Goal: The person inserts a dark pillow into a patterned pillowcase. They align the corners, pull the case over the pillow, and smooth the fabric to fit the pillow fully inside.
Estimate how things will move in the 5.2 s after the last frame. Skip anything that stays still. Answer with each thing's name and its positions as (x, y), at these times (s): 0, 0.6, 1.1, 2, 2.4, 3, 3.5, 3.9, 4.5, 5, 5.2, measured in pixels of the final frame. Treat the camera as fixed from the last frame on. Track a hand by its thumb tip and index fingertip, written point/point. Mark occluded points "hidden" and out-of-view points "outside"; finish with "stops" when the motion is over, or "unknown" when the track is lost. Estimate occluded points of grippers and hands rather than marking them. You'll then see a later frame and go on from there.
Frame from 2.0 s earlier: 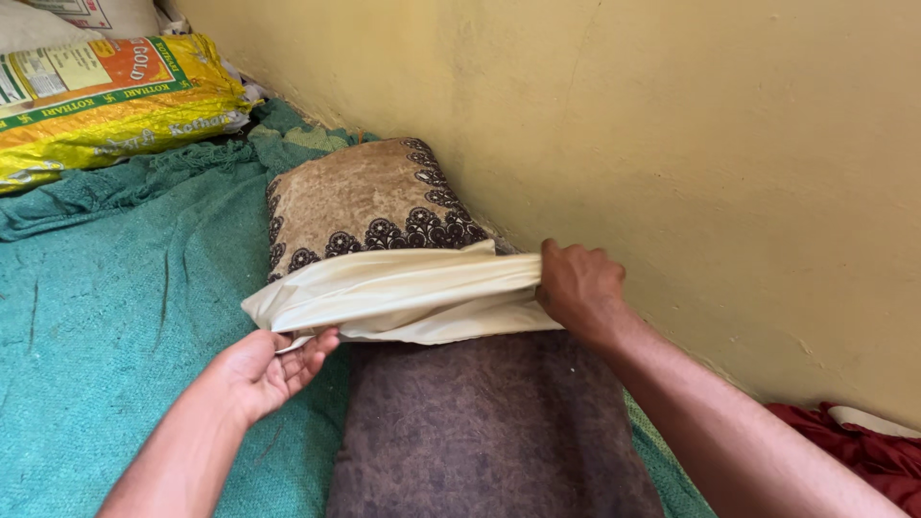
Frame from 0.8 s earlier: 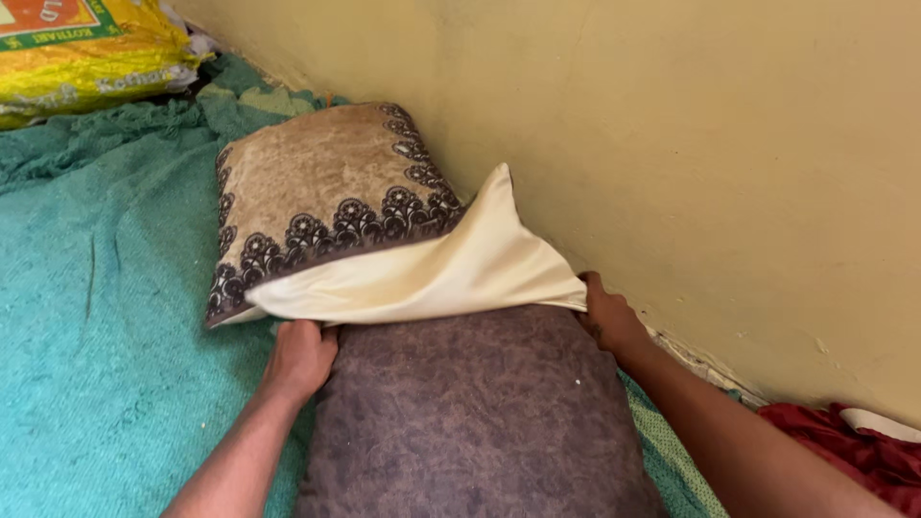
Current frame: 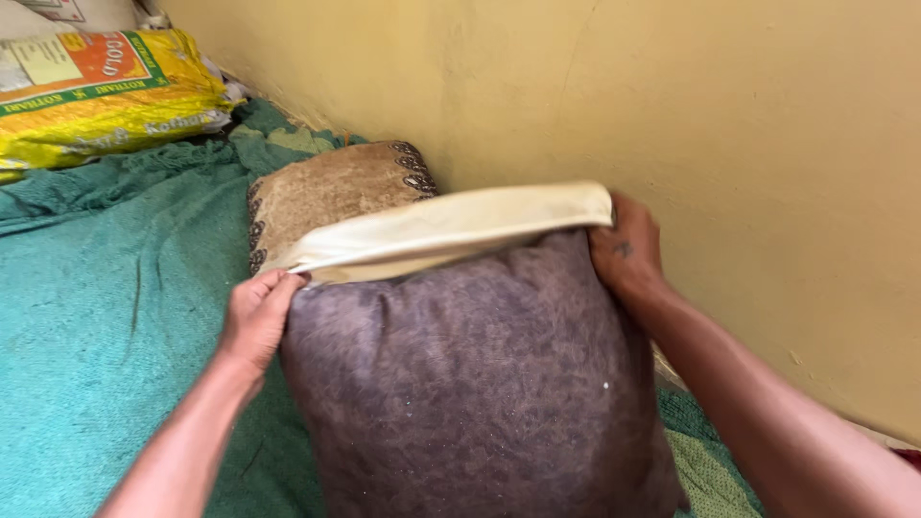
dark brown pillow: (472, 391) (377, 363) (350, 384) (381, 370) (381, 379) (364, 383) (360, 374) (341, 381) (348, 376) (340, 388) (337, 395)
cream-backed patterned pillowcase: (446, 230) (309, 117) (155, 141) (264, 185) (195, 154) (287, 174) (309, 186) (371, 225) (361, 225) (345, 231) (349, 235)
left hand: (302, 273)/(316, 287) (258, 170)/(269, 174) (303, 140)/(270, 146) (339, 220)/(305, 207) (336, 149)/(296, 180) (335, 197)/(256, 193) (216, 206)/(204, 221) (177, 246)/(167, 260) (160, 267)/(159, 254) (148, 273)/(147, 249) (141, 278)/(155, 250)
right hand: (597, 214)/(589, 198) (335, 109)/(313, 41) (353, 133)/(358, 64) (388, 236)/(373, 122) (351, 176)/(327, 123) (415, 218)/(400, 155) (515, 212)/(490, 151) (569, 252)/(570, 213) (560, 270)/(556, 238) (547, 262)/(548, 231) (555, 254)/(565, 247)

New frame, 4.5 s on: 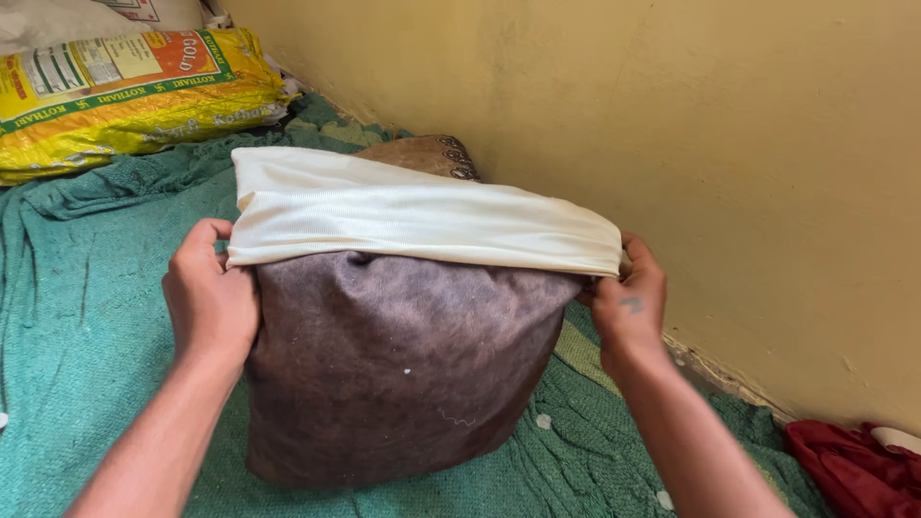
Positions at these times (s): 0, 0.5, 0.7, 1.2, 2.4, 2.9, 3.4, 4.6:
dark brown pillow: (403, 357) (397, 366) (396, 371) (412, 377) (364, 347) (363, 344) (369, 338) (373, 344)
cream-backed patterned pillowcase: (417, 219) (405, 223) (410, 227) (420, 232) (395, 222) (386, 216) (393, 218) (402, 226)
left hand: (243, 252)/(242, 240) (238, 254)/(238, 234) (238, 256)/(247, 234) (266, 301)/(252, 299) (544, 269)/(571, 229) (551, 240)/(548, 221) (561, 279)/(560, 254) (500, 282)/(509, 277)
right hand: (602, 267)/(599, 236) (589, 258)/(591, 229) (598, 251)/(607, 244) (610, 258)/(624, 259) (565, 293)/(587, 243) (553, 286)/(586, 203) (548, 281)/(579, 232) (541, 295)/(559, 230)

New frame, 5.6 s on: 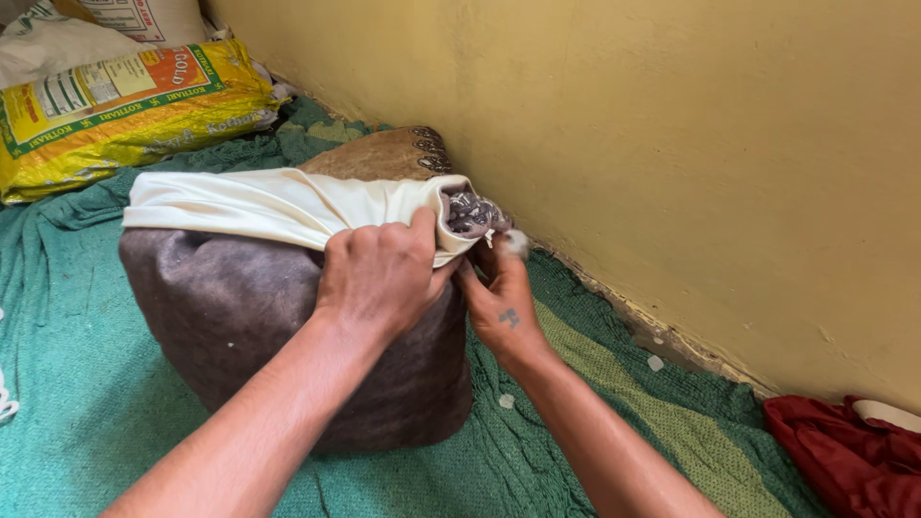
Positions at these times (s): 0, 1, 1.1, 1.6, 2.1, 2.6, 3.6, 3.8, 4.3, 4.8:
dark brown pillow: (295, 324) (325, 340) (327, 337) (319, 335) (299, 342) (301, 346) (293, 351) (296, 351) (300, 355) (301, 364)
cream-backed patterned pillowcase: (317, 209) (314, 207) (316, 199) (308, 222) (318, 232) (317, 237) (303, 250) (299, 244) (310, 249) (316, 255)
left hand: (461, 245)/(424, 220) (393, 244)/(423, 216) (369, 232)/(388, 214) (124, 246)/(140, 197) (170, 243)/(195, 233) (160, 294)/(144, 248) (133, 330)/(130, 301) (178, 301)/(165, 310) (149, 355)/(146, 315) (190, 365)/(166, 314)
right hand: (455, 255)/(455, 231) (470, 236)/(466, 236) (464, 238)/(460, 239) (467, 247)/(462, 247) (487, 248)/(479, 242) (496, 244)/(484, 241) (483, 226)/(473, 228) (471, 230)/(470, 223) (498, 230)/(481, 236) (506, 250)/(481, 241)

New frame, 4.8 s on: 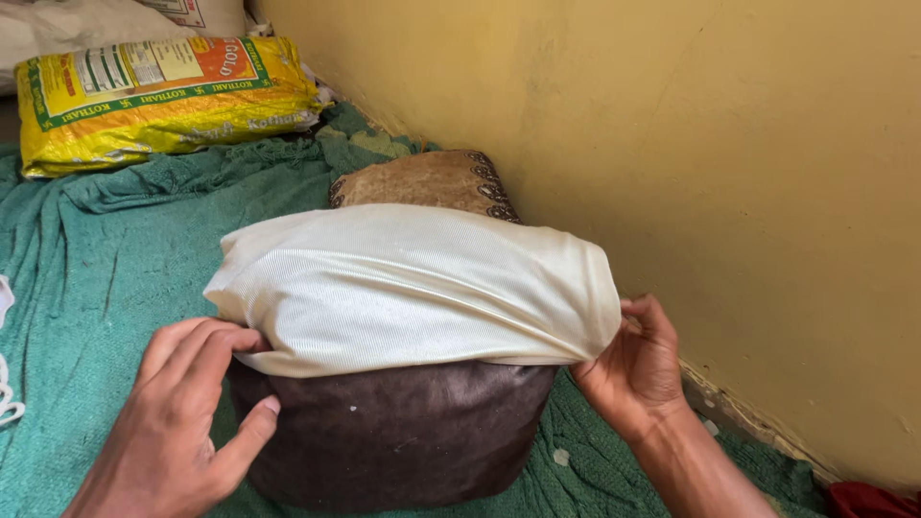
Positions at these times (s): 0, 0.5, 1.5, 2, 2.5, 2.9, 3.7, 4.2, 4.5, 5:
dark brown pillow: (391, 410) (403, 410) (380, 397) (576, 425) (513, 416) (491, 403) (479, 405) (452, 426) (456, 405) (478, 386)
cream-backed patterned pillowcase: (414, 288) (408, 278) (398, 272) (626, 167) (495, 222) (423, 248) (406, 256) (418, 259) (432, 243) (463, 242)
left hand: (268, 400)/(249, 340) (394, 362)/(343, 320) (557, 311)/(557, 301) (572, 203)/(575, 144) (434, 251)/(420, 214) (349, 244)/(357, 227) (375, 291)/(378, 284) (391, 305)/(387, 265) (357, 287)/(349, 255) (388, 316)/(387, 259)
right hand: (616, 305)/(581, 288) (584, 316)/(574, 294) (494, 370)/(514, 313) (548, 354)/(623, 280) (442, 414)/(487, 244) (365, 403)/(389, 278) (334, 414)/(352, 345) (397, 298)/(402, 285) (441, 263)/(448, 257) (505, 265)/(495, 261)

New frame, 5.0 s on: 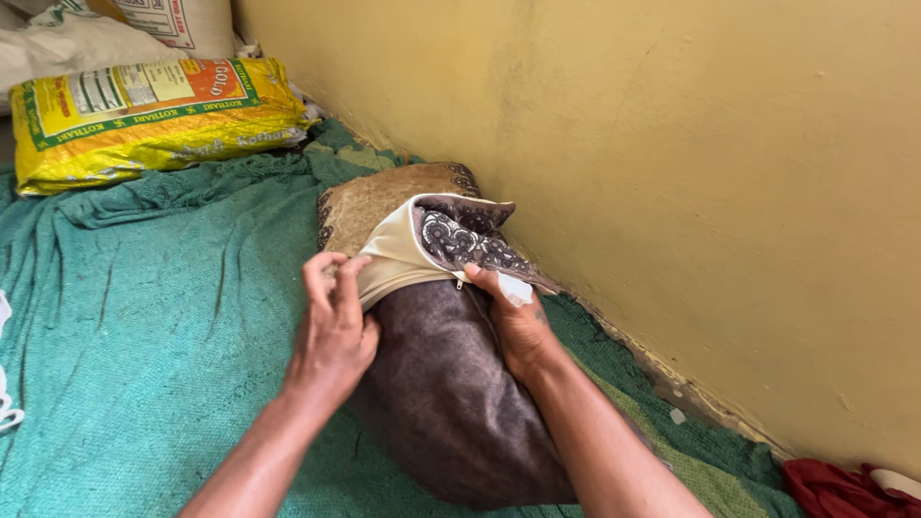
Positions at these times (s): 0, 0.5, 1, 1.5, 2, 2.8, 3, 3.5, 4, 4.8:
dark brown pillow: (446, 381) (450, 379) (487, 387) (534, 332) (484, 399) (457, 432) (451, 428) (449, 436) (429, 456) (451, 448)
cream-backed patterned pillowcase: (432, 248) (436, 251) (474, 264) (530, 149) (486, 257) (462, 300) (466, 306) (464, 322) (458, 350) (450, 342)
left hand: (362, 318)/(361, 263) (317, 351)/(308, 324) (372, 350)/(366, 337) (364, 251)/(380, 238) (394, 308)/(393, 297) (377, 380)/(380, 346) (391, 356)/(396, 308) (409, 341)/(424, 332) (342, 370)/(360, 332) (345, 397)/(343, 392)
right hand: (470, 268)/(462, 265) (508, 271)/(504, 267) (582, 284)/(558, 284) (635, 199)/(657, 187) (605, 364)/(604, 384) (509, 357)/(513, 316) (510, 358)/(498, 329) (444, 427)/(471, 344) (490, 415)/(487, 405) (547, 412)/(574, 360)

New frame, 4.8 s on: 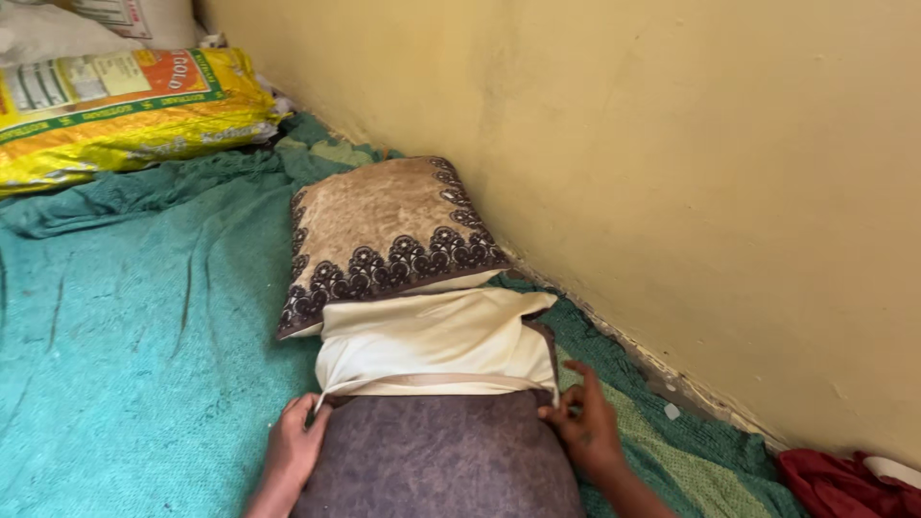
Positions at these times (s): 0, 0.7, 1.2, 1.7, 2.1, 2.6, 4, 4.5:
dark brown pillow: (439, 453) (431, 445) (450, 379) (445, 407) (440, 403) (469, 419) (404, 424) (429, 413)
cream-backed patterned pillowcase: (435, 342) (433, 339) (454, 225) (444, 281) (431, 274) (447, 278) (416, 310) (419, 291)
left hand: (326, 405)/(324, 399) (320, 398)/(328, 389) (313, 298)/(305, 287) (316, 339)/(328, 312) (330, 327)/(340, 307) (409, 338)/(429, 299) (501, 432)/(487, 419) (333, 348)/(341, 326)
right hand: (537, 412)/(564, 357) (549, 396)/(563, 359) (603, 301)/(626, 243) (563, 357)/(585, 307) (560, 338)/(580, 272) (568, 335)/(585, 262) (529, 347)/(545, 302) (517, 339)/(543, 292)

